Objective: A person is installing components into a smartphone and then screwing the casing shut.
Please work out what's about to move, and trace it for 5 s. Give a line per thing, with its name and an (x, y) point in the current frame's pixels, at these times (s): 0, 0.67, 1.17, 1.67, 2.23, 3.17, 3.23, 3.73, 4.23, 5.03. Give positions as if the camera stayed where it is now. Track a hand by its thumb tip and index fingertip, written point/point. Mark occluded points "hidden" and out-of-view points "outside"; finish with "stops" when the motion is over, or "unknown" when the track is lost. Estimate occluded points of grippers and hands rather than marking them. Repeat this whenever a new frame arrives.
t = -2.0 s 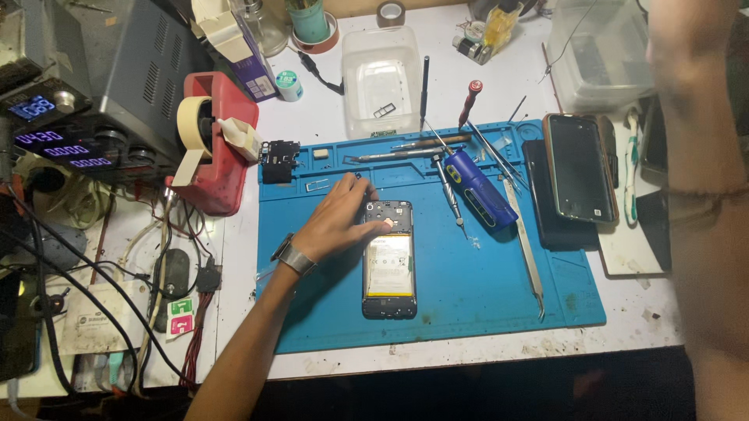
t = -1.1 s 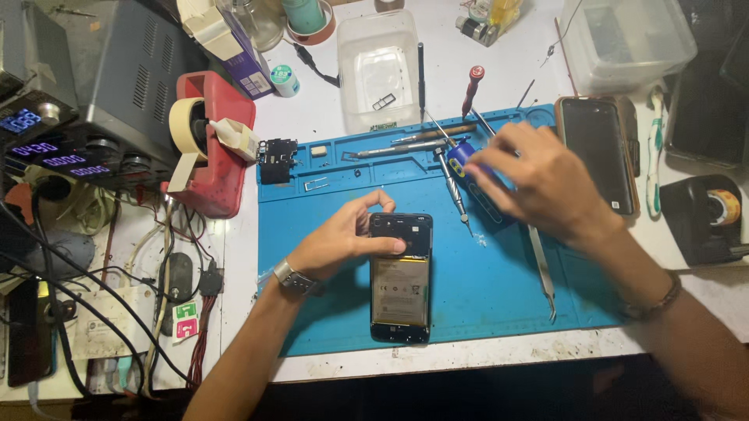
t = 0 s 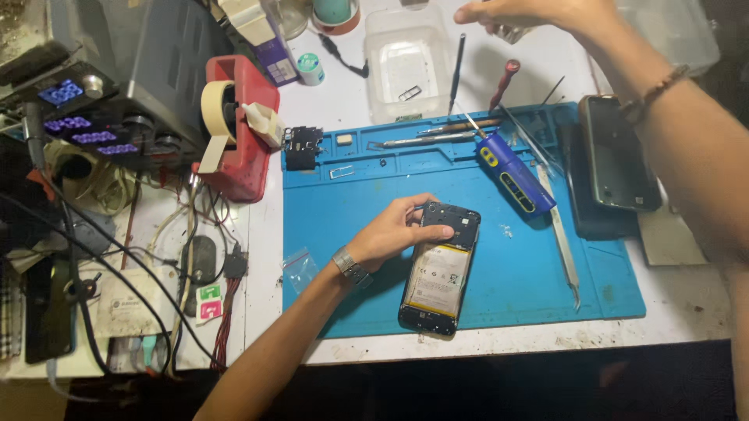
opened smartphone with exposed battery: (440, 270) (437, 271) (422, 256) (373, 233) (349, 224) (351, 223) (353, 222) (352, 220) (385, 220) (386, 223)
gray precision screwdriver: (444, 79) outside hidden hidden (524, 104) (521, 134) (520, 139) (523, 155) (556, 92) outside
small clear plastic container: (407, 64) (406, 64) (399, 64) (389, 64) (443, 120) (440, 119) (442, 119) (441, 125) (468, 9) outside
black SIM card tray: (410, 94) (404, 98) hidden hidden (408, 133) (411, 168) stops
left hand: (450, 234)/(446, 222) (450, 234)/(443, 223) (429, 220)/(427, 208) (374, 197)/(364, 171) (353, 186)/(344, 182) (356, 186)/(347, 182) (356, 186)/(348, 180) (356, 188)/(349, 176) (404, 181)/(394, 172) (409, 183)/(400, 175)
right hand: (456, 21)/(470, 16) (444, 11)/(438, 7) unknown

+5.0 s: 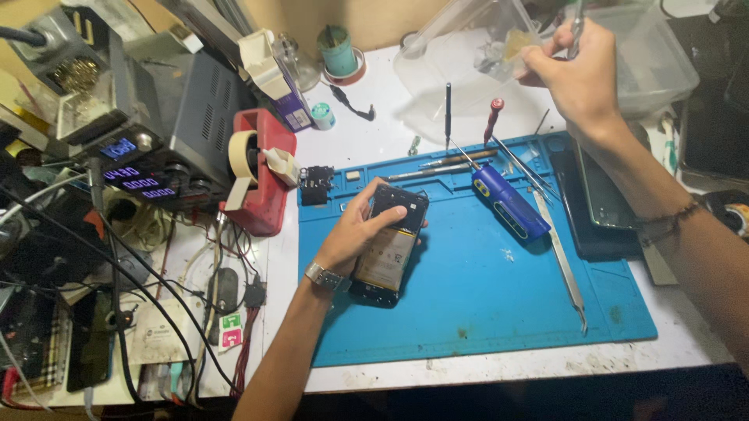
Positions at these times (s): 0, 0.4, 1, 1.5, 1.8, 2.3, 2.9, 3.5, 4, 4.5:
opened smartphone with exposed battery: (387, 246) (384, 246) (390, 243) (388, 244) (401, 251) (398, 251) (406, 248) (407, 249) stops
gray precision screwdriver: (577, 33) (568, 47) (590, 88) (484, 164) (464, 201) (468, 196) (481, 183) (485, 184) (491, 189) (474, 209)
small clear plastic container: (470, 41) (465, 59) (432, 92) stops
left hand: (406, 208)/(400, 201) (403, 209)/(395, 203) (401, 200)/(390, 197) (397, 199)/(386, 180) (412, 207)/(418, 208) (412, 199)/(416, 208) (430, 215)/(431, 200) (430, 217)/(431, 208) (436, 222)/(436, 221) (427, 214)/(425, 185)
right hand: (526, 53)/(560, 52) (514, 48)/(549, 56) (540, 101)/(559, 116) (485, 185)/(487, 171) (470, 203)/(466, 190) (464, 205)/(457, 192) (476, 189)/(478, 176) (475, 192)/(478, 179) (475, 199)/(487, 186) (472, 222)/(502, 198)

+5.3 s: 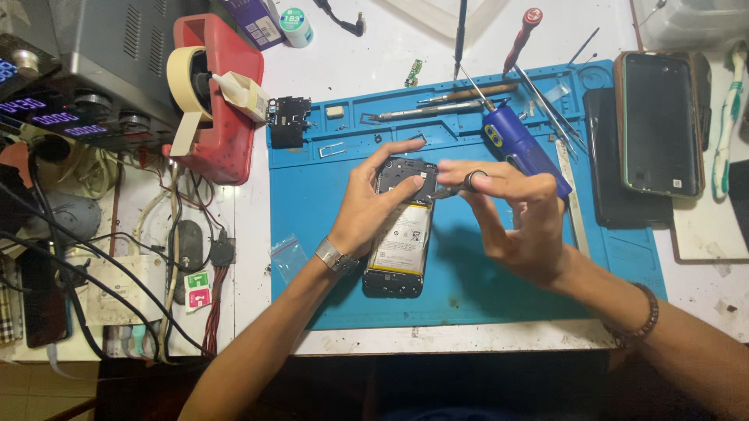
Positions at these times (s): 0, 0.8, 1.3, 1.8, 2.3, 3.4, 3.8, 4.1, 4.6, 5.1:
opened smartphone with exposed battery: (400, 228) (401, 227) (398, 228) (404, 227) (406, 226) (424, 240) stops
gray precision screwdriver: (461, 185) (449, 183) (455, 141) (497, 122) (497, 131) (489, 176) (481, 170) (477, 179) (477, 168) (502, 130)
left hand: (424, 190)/(424, 148) (422, 189)/(409, 136) (421, 187)/(407, 134) (431, 174)/(421, 137) (437, 173)/(435, 162) (435, 184)/(438, 190) (437, 186)/(436, 198) (442, 187)/(438, 197) (443, 188)/(440, 197) (438, 185)/(438, 189)
right hand: (452, 198)/(470, 190) (442, 199)/(461, 166) (456, 145)/(459, 136) (495, 122)/(502, 113) (496, 125)/(502, 114) (496, 184)/(533, 176) (469, 182)/(525, 169) (470, 194)/(503, 177) (469, 183)/(508, 154) (495, 137)/(504, 126)

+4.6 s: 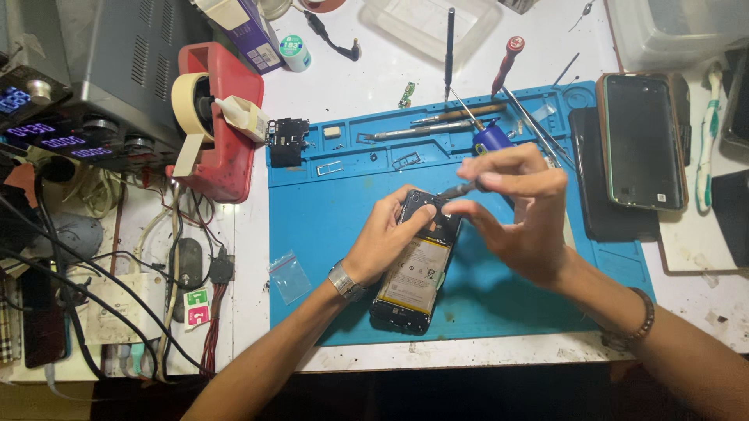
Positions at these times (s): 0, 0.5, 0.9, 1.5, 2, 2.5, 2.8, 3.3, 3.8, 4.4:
opened smartphone with exposed battery: (415, 262) (417, 259) (417, 259) (415, 256) (415, 254) (415, 254) (414, 255) (424, 250) stops
gray precision screwdriver: (463, 188) (487, 152) (465, 157) (495, 157) (496, 157) (498, 156) (493, 159) (468, 198) (437, 207) (413, 208)
left hand: (435, 205)/(432, 214) (430, 202)/(430, 207) (424, 205)/(423, 174) (438, 201)/(431, 191) (438, 203)/(432, 198) (434, 199)/(435, 197) (435, 201)/(435, 200) (403, 193)/(425, 179) (401, 189)/(414, 194) (394, 183)/(425, 187)
right hand: (457, 202)/(491, 175) (481, 158)/(489, 148) (461, 158)/(466, 149) (503, 156)/(509, 144) (500, 160)/(507, 148) (508, 155)/(514, 145) (498, 158)/(509, 147) (475, 201)/(514, 188) (441, 219)/(458, 207) (398, 222)/(412, 206)

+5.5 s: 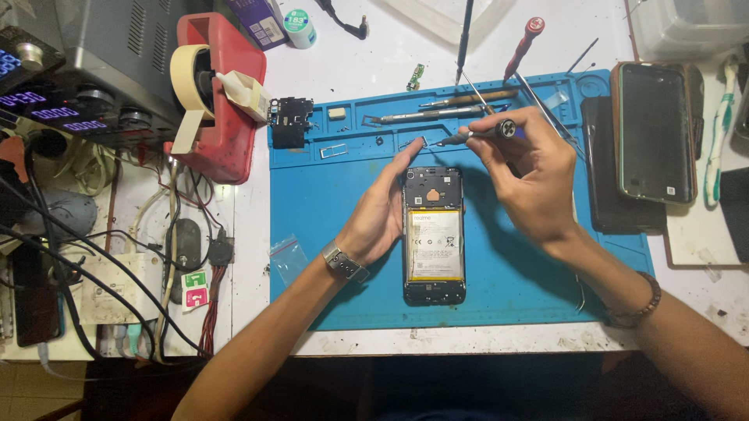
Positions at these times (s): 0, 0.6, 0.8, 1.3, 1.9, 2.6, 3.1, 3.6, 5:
gray precision screwdriver: (474, 134) (477, 132) (483, 126) (507, 135) (507, 157) (490, 166) (472, 180) (483, 181) (509, 137)
left hand: (403, 156)/(419, 137) (403, 160)/(411, 130) (412, 160)/(421, 133) (434, 179)/(435, 175) (448, 198)/(438, 194) (426, 190)/(419, 129) (428, 194)/(423, 131) (427, 191)/(401, 117) (442, 184)/(434, 172)
right hand: (472, 138)/(478, 126) (473, 135)/(475, 124) (485, 126)/(491, 115) (511, 126)/(516, 116) (508, 162)/(518, 145) (487, 179)/(519, 156) (460, 205)/(494, 179) (463, 197)/(497, 172) (518, 135)/(522, 120)

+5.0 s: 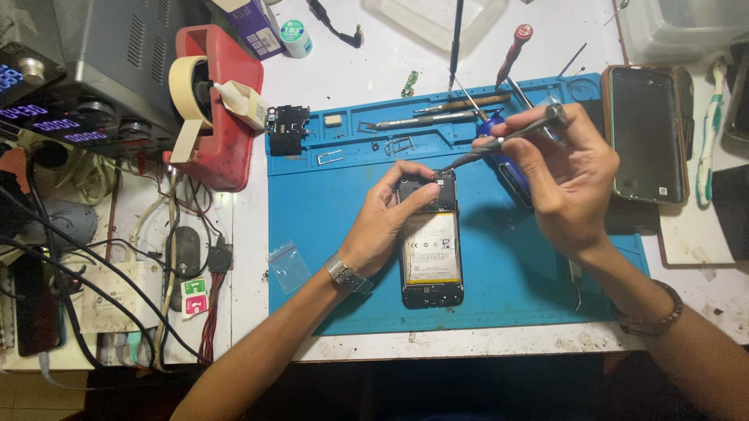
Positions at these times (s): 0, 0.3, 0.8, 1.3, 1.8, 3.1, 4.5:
gray precision screwdriver: (499, 143) (497, 144) (498, 143) (499, 142) (512, 152) (475, 170) (448, 150)
left hand: (435, 189)/(427, 177) (439, 190)/(432, 186) (435, 188)/(433, 187) (435, 189)/(434, 189) (439, 195)/(421, 155) (437, 194)/(409, 197) (424, 181)/(421, 220)
right hand: (507, 140)/(510, 125) (505, 144)/(507, 129) (508, 141)/(509, 127) (508, 138)/(510, 127) (514, 156)/(563, 140) (471, 180)/(505, 166) (447, 157)/(448, 143)

